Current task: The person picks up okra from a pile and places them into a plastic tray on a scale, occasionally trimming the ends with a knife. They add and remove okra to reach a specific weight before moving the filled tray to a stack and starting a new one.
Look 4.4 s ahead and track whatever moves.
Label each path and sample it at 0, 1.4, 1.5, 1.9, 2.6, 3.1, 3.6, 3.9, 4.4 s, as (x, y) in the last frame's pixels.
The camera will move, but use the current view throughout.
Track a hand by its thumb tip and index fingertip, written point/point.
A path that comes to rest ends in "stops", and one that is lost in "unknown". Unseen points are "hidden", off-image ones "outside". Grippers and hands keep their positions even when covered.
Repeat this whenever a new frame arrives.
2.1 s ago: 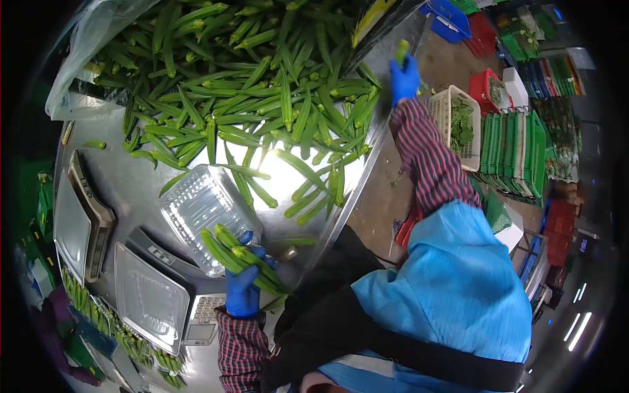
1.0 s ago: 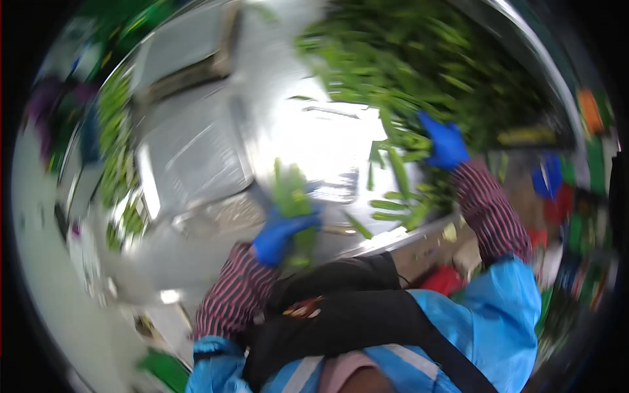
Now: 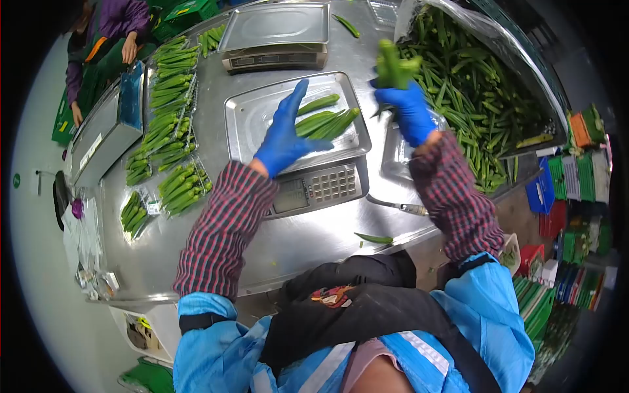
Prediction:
small knife: (400, 206) (394, 205) (393, 205) (415, 199) (407, 201) (406, 195) stops
bunch of okra: (394, 73) (309, 113) (309, 113) (309, 113) (309, 113) (309, 113) (309, 113) (309, 113) hidden
okra pod: hidden (289, 114) (279, 113) (342, 228) (384, 209) (352, 177) (301, 106) (306, 98) (306, 98)
left hand: (331, 148)/(306, 85) (263, 114)/(262, 109) (255, 103)/(256, 99) (335, 192)/(341, 191) (385, 225)/(386, 219) (344, 194)/(347, 169) (266, 147)/(260, 120) (248, 144)/(244, 120) (312, 144)/(307, 108)
right hand: (376, 93)/(374, 77) (407, 209)/(407, 204) (409, 209)/(408, 205) (415, 211)/(415, 206) (404, 213)/(399, 201) (392, 175)/(387, 152) (326, 104)/(320, 95) (343, 84)/(334, 75) (347, 99)/(344, 87)

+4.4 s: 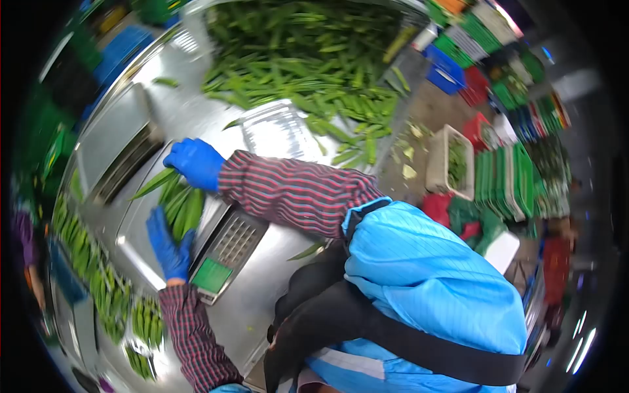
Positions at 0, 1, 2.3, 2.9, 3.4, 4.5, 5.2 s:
clear plastic tray: (180, 201) (178, 205) (178, 205) (178, 205) (174, 210) (170, 218) (170, 231)
small bunch of okra: hidden (385, 93) (236, 159) (187, 216) (188, 218) (181, 226) (182, 236)
left hand: (188, 230)/(160, 208) (182, 213)/(165, 194) (174, 278)/(150, 271) (172, 284)/(149, 277) (164, 231)/(148, 234) (180, 256)/(144, 247) (169, 298)/(143, 296)
right hand: (181, 172)/(171, 165) (395, 105)/(386, 98) (246, 168)/(223, 154) (195, 180)/(182, 157) (185, 190)/(184, 159) (201, 199)/(192, 189) (232, 164)/(221, 154)

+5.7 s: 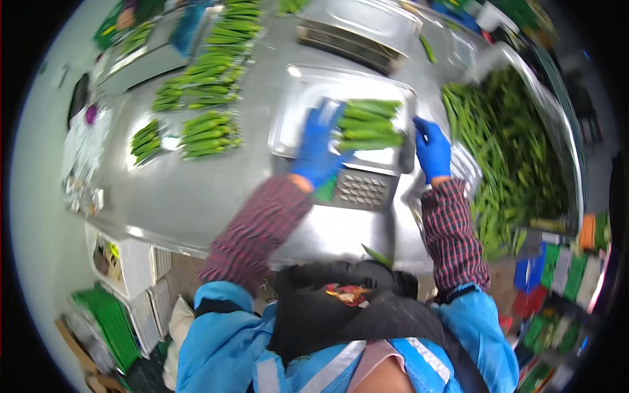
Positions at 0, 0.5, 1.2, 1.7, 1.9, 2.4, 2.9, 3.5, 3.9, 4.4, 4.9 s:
clear plastic tray: (369, 125) (358, 131) (226, 42) (225, 46) (225, 46) hidden hidden hidden hidden hidden hidden
clear plastic tray: hidden hidden hidden hidden hidden (453, 186) (453, 178) (356, 131) stops
stack of clear plastic trays: (460, 172) (460, 172) (460, 172) (460, 172) (460, 172) (455, 196) (475, 193) (461, 147) stops
okra pod: hidden hidden hidden hidden hidden hidden hidden (481, 176) (496, 211) hidden hidden
left hand: (353, 151)/(341, 104) (347, 151)/(327, 99) (177, 162)/(157, 155) (177, 168)/(162, 163) (180, 165)/(165, 163) (216, 138)/(196, 120) (445, 181)/(471, 169) (394, 172)/(408, 152) (445, 184)/(463, 171) (465, 196)/(481, 187) (452, 200)/(466, 189)
right hand: (418, 131)/(417, 118) (398, 127)/(397, 126) (262, 30)/(259, 29) (245, 38)/(257, 37) (294, 63)/(298, 54) (448, 222)/(448, 216) (454, 221)/(458, 223) (478, 187)/(477, 186) (498, 216)/(495, 213) (513, 229)/(515, 224) (463, 144)/(481, 121)

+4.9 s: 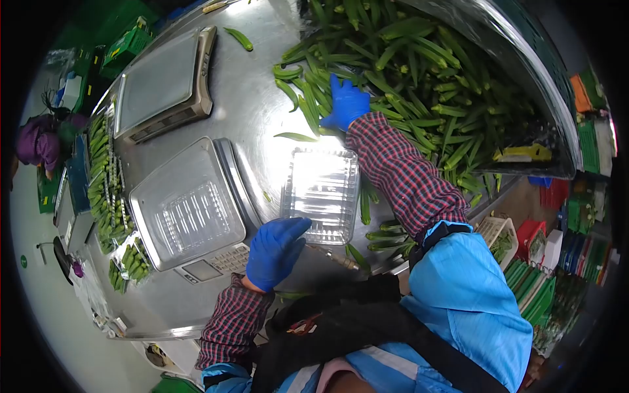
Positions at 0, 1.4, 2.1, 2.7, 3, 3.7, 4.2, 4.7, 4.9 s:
bunch of okra: (319, 93) (303, 208) (311, 222) (201, 220) (184, 221) (192, 216) stops
small bunch of okra: hidden hidden hidden hidden hidden hidden (389, 193) (383, 185) (271, 214)
left hand: (300, 242)/(309, 222) (324, 267)/(279, 197) (326, 236)/(302, 208) (198, 276)/(168, 247) (157, 272)/(133, 260) (189, 245)/(159, 218) (178, 259)/(160, 243) (166, 273)/(148, 262) (164, 273)/(145, 263)
right hand: (326, 122)/(336, 74) (302, 261)/(295, 196) (303, 238)/(303, 198) (209, 260)/(176, 221) (196, 241)/(156, 215) (187, 223)/(179, 199) (357, 203)/(378, 192) (368, 208)/(379, 188) (284, 236)/(269, 200)

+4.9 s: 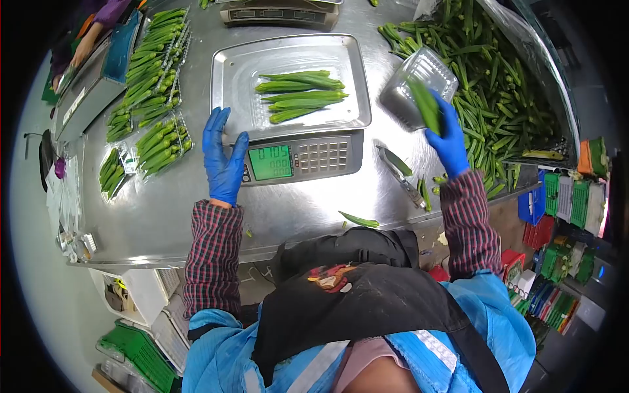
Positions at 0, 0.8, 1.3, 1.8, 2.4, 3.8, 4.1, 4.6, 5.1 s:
small bunch of okra: (427, 106) (302, 110) (304, 111) hidden hidden hidden hidden hidden hidden
okra pod: hidden hidden (304, 116) (337, 108) (360, 166) (311, 113) stops
left hand: (245, 136)/(227, 111) (298, 129)/(264, 91) (226, 137)/(209, 113) (329, 117)/(332, 100) (363, 177)/(365, 160) (222, 146)/(212, 126) (217, 140)/(206, 118) (305, 111)/(307, 75) (300, 97)/(298, 67)
right hand: (426, 129)/(434, 93) (320, 103)/(322, 69) (398, 107)/(404, 83) (409, 185)/(413, 178) (405, 184)/(402, 168) (403, 166)/(405, 142) (374, 122)/(373, 93) (321, 111)/(320, 77) (457, 159)/(464, 154)

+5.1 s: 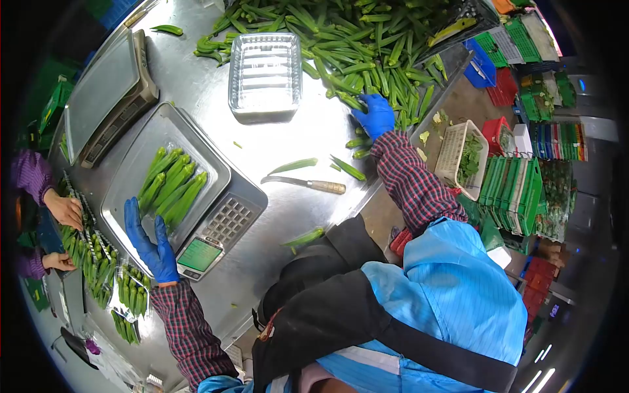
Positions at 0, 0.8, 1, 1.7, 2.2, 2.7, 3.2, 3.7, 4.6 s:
clear plastic tray: (173, 187) (173, 187) (173, 187) (173, 187) (173, 187) (173, 187) (173, 187) (171, 185) (76, 237)
okra pod: hidden (328, 58) (213, 110) (182, 135) (195, 186) (163, 205) (162, 207) hidden hidden
left hand: (157, 218)/(135, 201) (147, 248)/(130, 235) (153, 259)/(134, 250) (155, 296)/(137, 290) (165, 290)/(148, 284) (162, 256)/(144, 246) (124, 248)/(108, 243) (151, 224)/(136, 216) (146, 333)/(140, 337)
right hand: (356, 109)/(359, 97) (327, 66)/(334, 53) (230, 117)/(215, 98) (195, 106)/(190, 92) (214, 169)/(203, 158) (188, 188)/(174, 185) (192, 123)/(180, 108) (196, 151)/(192, 132) (75, 225)/(75, 221)

